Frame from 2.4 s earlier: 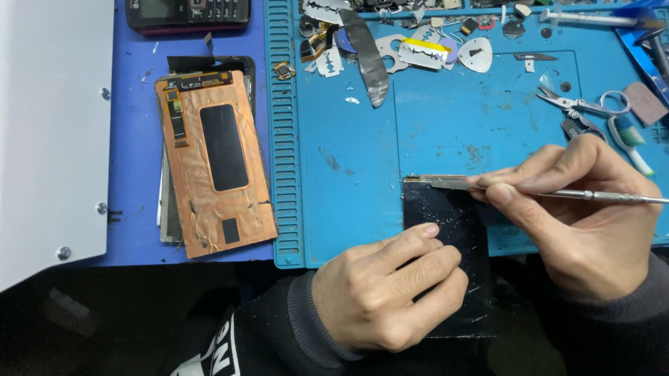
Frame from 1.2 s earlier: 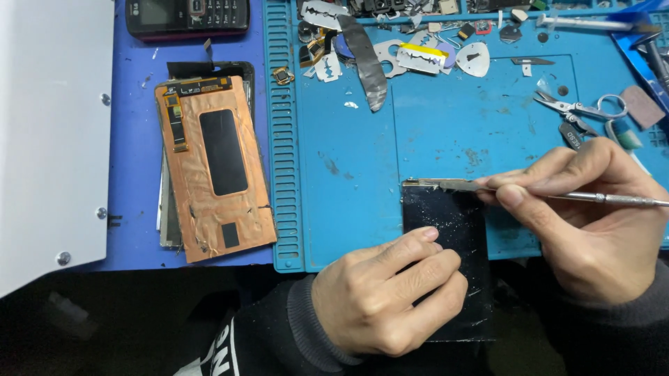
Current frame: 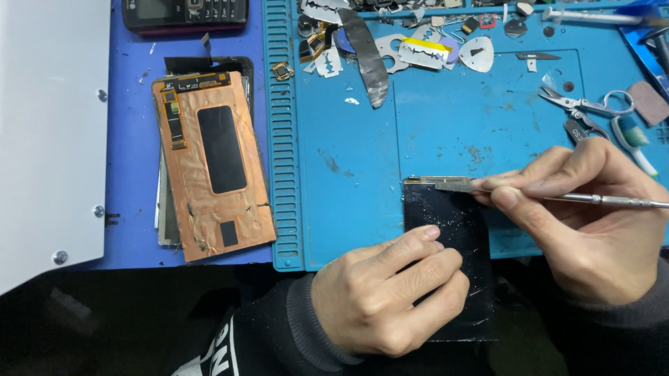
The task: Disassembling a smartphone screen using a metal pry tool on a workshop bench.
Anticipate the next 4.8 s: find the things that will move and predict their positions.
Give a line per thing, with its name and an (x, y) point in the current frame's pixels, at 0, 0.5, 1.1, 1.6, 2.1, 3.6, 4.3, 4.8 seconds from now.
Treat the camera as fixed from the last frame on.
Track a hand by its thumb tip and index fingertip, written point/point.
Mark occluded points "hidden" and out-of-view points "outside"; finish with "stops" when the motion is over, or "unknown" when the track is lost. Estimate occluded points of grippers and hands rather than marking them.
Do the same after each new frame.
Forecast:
metal scalpel-style pry tool: (570, 197) (568, 198) (591, 211) (581, 208) (572, 208) (579, 192) (583, 202) (582, 208)
left hand: (455, 276)/(458, 277) (456, 279)/(459, 280) (466, 274)/(452, 280) (458, 280)/(454, 291) (460, 286)/(455, 295) (459, 274)/(461, 279) (459, 269)/(455, 282) (470, 278)/(454, 284)
right hand: (500, 198)/(545, 197) (499, 200)/(545, 196) (508, 211)/(551, 215) (500, 210)/(544, 212) (490, 211)/(533, 213) (508, 195)/(556, 191) (501, 203)/(544, 209) (497, 209)/(541, 214)

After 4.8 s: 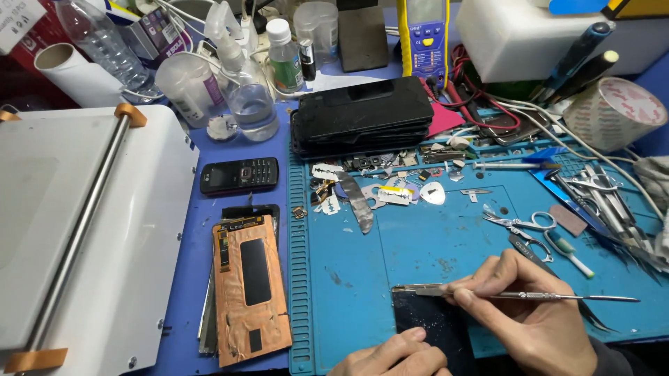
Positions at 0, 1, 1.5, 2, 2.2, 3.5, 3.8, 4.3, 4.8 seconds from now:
metal scalpel-style pry tool: (518, 296) (521, 291) (523, 294) (525, 296) (521, 297) (528, 293) (520, 290) (513, 285) (508, 284)
left hand: (445, 358)/(436, 367) (440, 359)/(434, 370) (439, 359)/(434, 372) (441, 357)/(431, 369) (440, 359)/(434, 374) (440, 371)/outside (434, 369)/(436, 368) (421, 353)/(421, 356) (420, 347)/(418, 352)
right hand: (462, 302)/(492, 302) (466, 299)/(495, 295) (468, 300)/(498, 301) (470, 303)/(497, 303) (466, 304)/(495, 305) (473, 299)/(502, 301) (470, 298)/(504, 296) (471, 292)/(498, 285) (468, 291)/(493, 283)

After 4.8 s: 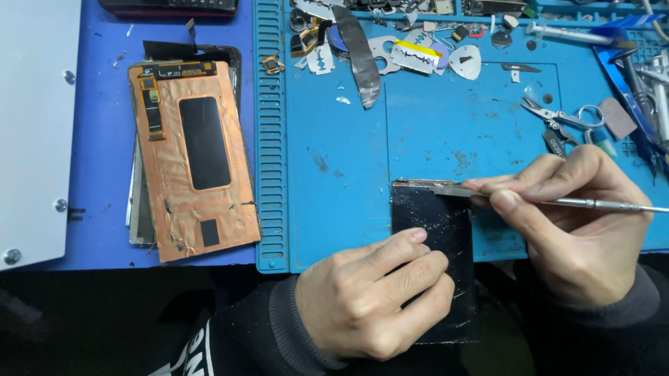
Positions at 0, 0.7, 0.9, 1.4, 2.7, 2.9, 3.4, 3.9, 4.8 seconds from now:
left hand: (442, 276)/(440, 282) (442, 277)/(443, 280) (444, 277)/(442, 283) (445, 277)/(443, 284) (447, 279)/(447, 282) (447, 280)/(448, 283) (446, 280)/(447, 283) (448, 282)/(449, 287) (449, 283)/(453, 297)
right hand: (498, 204)/(543, 198) (494, 203)/(536, 196) (492, 201)/(534, 193) (501, 197)/(541, 192) (496, 201)/(539, 195) (493, 198)/(536, 193) (493, 200)/(536, 194) (493, 200)/(537, 193) (497, 210)/(541, 217)

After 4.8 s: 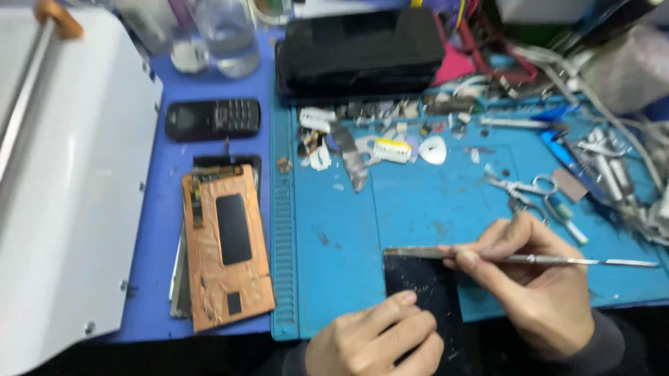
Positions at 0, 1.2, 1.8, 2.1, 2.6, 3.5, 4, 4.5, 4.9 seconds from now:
right hand: (466, 263)/(501, 266) (463, 261)/(493, 266) (457, 262)/(489, 266) (455, 262)/(490, 265) (458, 261)/(488, 265) (459, 263)/(488, 266) (456, 263)/(487, 265) (465, 262)/(496, 265) (463, 265)/(493, 267)

